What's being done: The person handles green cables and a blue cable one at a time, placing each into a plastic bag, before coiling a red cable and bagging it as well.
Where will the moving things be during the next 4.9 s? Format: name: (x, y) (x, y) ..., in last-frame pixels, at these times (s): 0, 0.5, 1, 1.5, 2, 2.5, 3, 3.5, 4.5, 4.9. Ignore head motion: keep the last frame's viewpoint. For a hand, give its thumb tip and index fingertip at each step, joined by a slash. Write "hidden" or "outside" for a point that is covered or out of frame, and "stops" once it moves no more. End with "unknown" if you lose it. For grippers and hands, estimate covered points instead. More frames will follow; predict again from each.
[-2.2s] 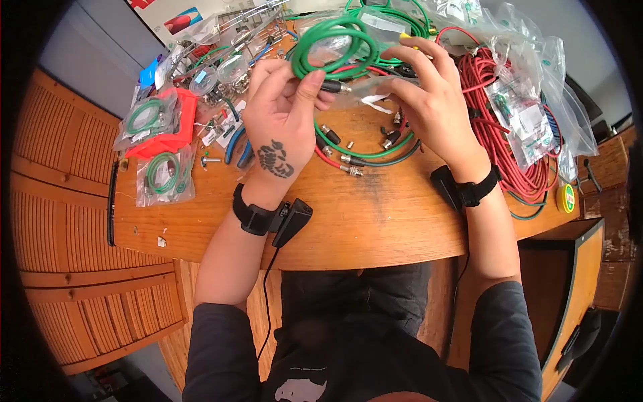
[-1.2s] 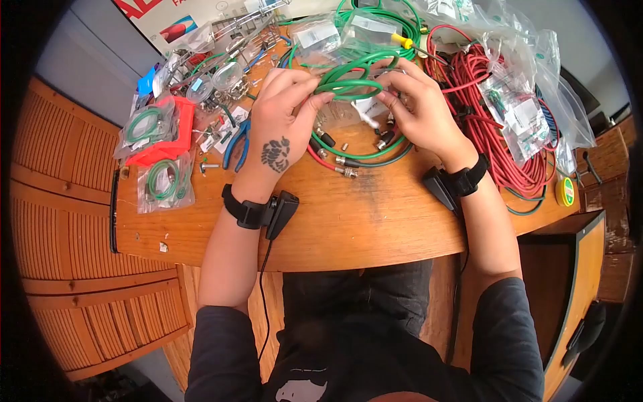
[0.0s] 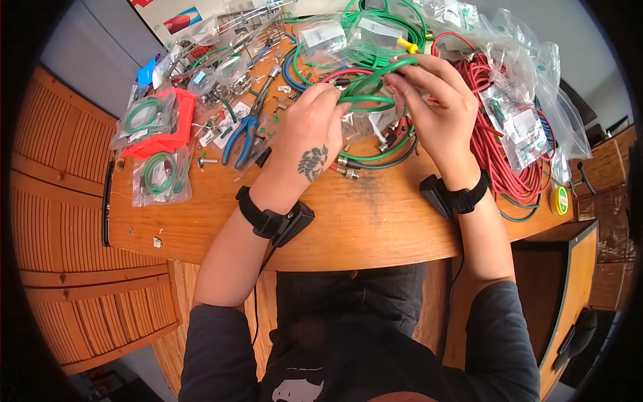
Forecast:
short green cable: (370, 85) (363, 83) (364, 85) (358, 81) (356, 85) (344, 81) (342, 82) (344, 89) (341, 108) (344, 120)
clear labeled plastic bag: (366, 121) (365, 117) (364, 117) (355, 110) (353, 107) (349, 108) (353, 110) (355, 112) (359, 111) (359, 119)
left hand: (343, 106)/(338, 93) (336, 101)/(332, 90) (338, 103)/(335, 90) (329, 96)/(325, 83) (323, 93)/(320, 83) (314, 88)/(309, 79) (313, 89)/(308, 83) (324, 89)/(326, 70) (339, 112)/(364, 99) (330, 101)/(343, 90)
right hand: (397, 80)/(400, 66) (389, 91)/(383, 80) (400, 94)/(384, 82) (397, 106)/(383, 89) (399, 110)/(381, 94) (395, 92)/(384, 68) (392, 97)/(377, 73) (402, 99)/(383, 83) (385, 91)/(376, 81) (392, 91)/(381, 83)

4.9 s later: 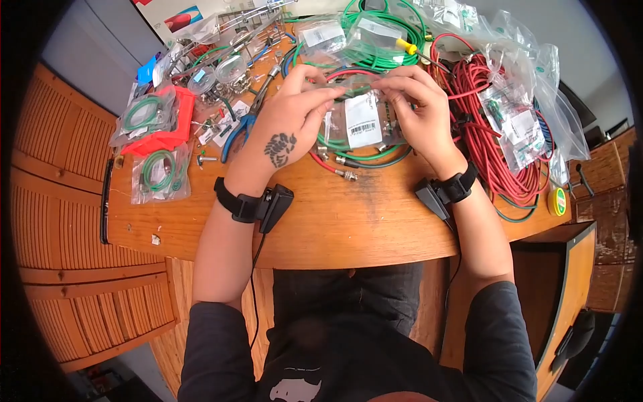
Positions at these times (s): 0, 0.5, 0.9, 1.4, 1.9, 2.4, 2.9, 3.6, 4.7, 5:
short green cable: (342, 119) (347, 112) (347, 108) (328, 101) (143, 170) (151, 167) (152, 161) stops
clear labeled plastic bag: (357, 118) (362, 106) (359, 98) (344, 90) (154, 170) (159, 168) (153, 157) stops
short green cable: hidden (313, 65) (313, 65) (313, 65) (313, 65) (313, 65) (318, 69) outside outside outside
clear labeled plastic bag: (323, 39) (323, 39) (323, 39) (323, 39) (323, 39) (323, 39) (323, 39) (342, 58) (311, 93) (311, 93)
larger clear labeled plastic bag: (375, 38) (375, 38) (375, 38) (375, 38) (375, 38) (375, 38) (375, 38) (403, 38) (384, 65) (384, 65)
left hand: (328, 100)/(341, 89) (333, 93)/(344, 76) (321, 90)/(331, 78) (325, 91)/(312, 73) (139, 152)/(138, 143) (155, 173)/(153, 171) (296, 70)/(285, 70) outside outside (266, 10)/(263, 6)
right hand: (391, 91)/(379, 83) (394, 89)/(384, 77) (393, 102)/(376, 87) (403, 79)/(396, 68) (390, 87)/(382, 69) (408, 81)/(397, 73) (398, 97)/(393, 89) (401, 90)/(397, 85) (376, 110)/(372, 82) (377, 97)/(391, 53)

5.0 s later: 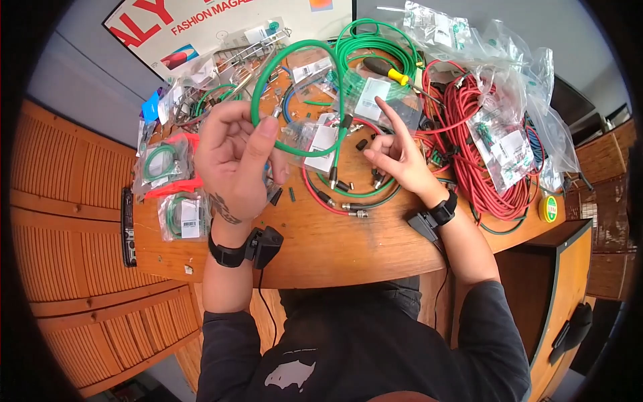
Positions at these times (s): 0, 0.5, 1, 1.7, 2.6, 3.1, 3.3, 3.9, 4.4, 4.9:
short green cable: (298, 100) (392, 91) (353, 105) (350, 148) (354, 203) (352, 201) (353, 203) (349, 190) (339, 162) (351, 164)
left hand: (267, 124)/(264, 114) (304, 141)/(306, 117) (344, 167)/(348, 150) (300, 137)/(303, 135) (343, 170)/(341, 160) (337, 179)/(336, 166) (334, 180)/(338, 159) (325, 164)/(324, 159) (316, 157)/(309, 152) (330, 164)/(326, 164)
right hand: (370, 150)/(382, 102) (394, 121)/(384, 139) (378, 137)/(368, 152) (399, 117)/(404, 93) (352, 184)/(342, 167) (352, 182)/(344, 172) (352, 184)/(344, 174) (356, 188)/(343, 177) (370, 149)/(371, 140) (376, 142)/(365, 125)

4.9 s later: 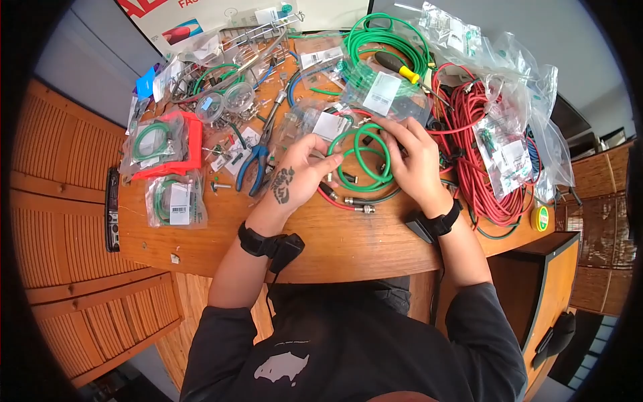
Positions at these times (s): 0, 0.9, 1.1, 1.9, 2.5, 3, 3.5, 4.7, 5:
short green cable: (362, 157) (356, 162) (356, 160) (340, 164) (355, 158) (369, 158) (342, 144) (275, 130) (279, 131)
clear labeled plastic bag: (315, 125) (315, 125) (315, 125) (315, 125) (315, 125) (315, 125) (315, 125) (356, 163) (333, 180)
left hand: (339, 155)/(333, 155) (330, 143)/(354, 141) (330, 142)/(351, 147) (324, 136)/(339, 131) (339, 151)/(352, 141) (361, 178)/(373, 161) (350, 164)/(355, 148) (258, 119)/(265, 108) (259, 121)/(267, 105)
right hand: (388, 137)/(380, 118) (372, 147)/(373, 139) (376, 139)/(376, 127) (364, 153)/(368, 148) (367, 150)/(356, 143) (371, 155)/(357, 151) (366, 166)/(351, 157) (392, 156)/(386, 148) (388, 173)/(375, 173)

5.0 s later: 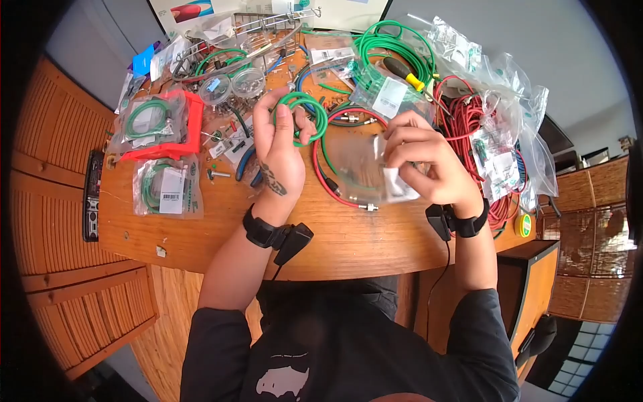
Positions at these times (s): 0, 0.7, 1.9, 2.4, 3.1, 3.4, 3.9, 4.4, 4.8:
short green cable: (301, 119) (346, 147) (343, 153) (352, 169) (363, 166) (368, 167) (374, 173) (363, 180) (360, 184)
clear labeled plastic bag: (374, 169) (357, 188) (359, 186) (366, 189) (378, 171) (381, 172) (385, 171) (372, 181) (372, 174)
left hand: (283, 105)/(291, 91) (336, 126)/(347, 123) (336, 132)/(347, 131) (356, 151)/(362, 147) (360, 147)/(365, 143) (363, 152)/(366, 146) (368, 160)/(377, 149) (362, 151)/(364, 150) (361, 159)/(369, 157)
right hand: (407, 170)/(396, 169) (381, 166)/(379, 160) (379, 162)/(378, 157) (371, 159)/(368, 155) (390, 135)/(391, 124) (394, 132)/(396, 124) (401, 130)/(401, 125) (383, 148)/(378, 134) (383, 150)/(379, 141)

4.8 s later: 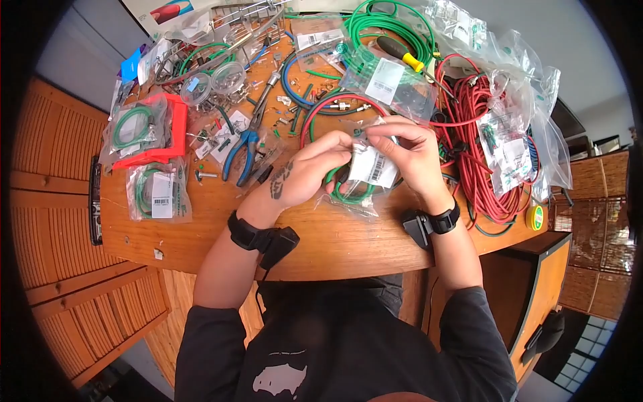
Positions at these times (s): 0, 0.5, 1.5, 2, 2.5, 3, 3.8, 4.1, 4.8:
short green cable: (350, 181) (355, 176) (354, 171) (364, 190) (377, 161) (380, 162) (360, 164) (358, 159) (356, 171)
clear labeled plastic bag: (362, 169) (367, 163) (362, 160) (360, 176) (384, 151) (388, 150) (366, 151) (369, 151) (362, 158)
left hand: (349, 152)/(359, 149) (350, 148)/(363, 143) (344, 148)/(357, 136) (355, 161)/(356, 152) (373, 182)/(381, 136) (367, 167)/(367, 123) (344, 144)/(342, 113) (346, 143)/(352, 118) (336, 145)/(350, 125)
right hand: (373, 141)/(368, 131) (378, 136)/(376, 126) (383, 130)/(379, 116) (369, 137)/(364, 124) (412, 114)/(411, 98) (419, 117)/(418, 106) (400, 125)/(400, 108) (371, 147)/(371, 107) (361, 158)/(351, 143)

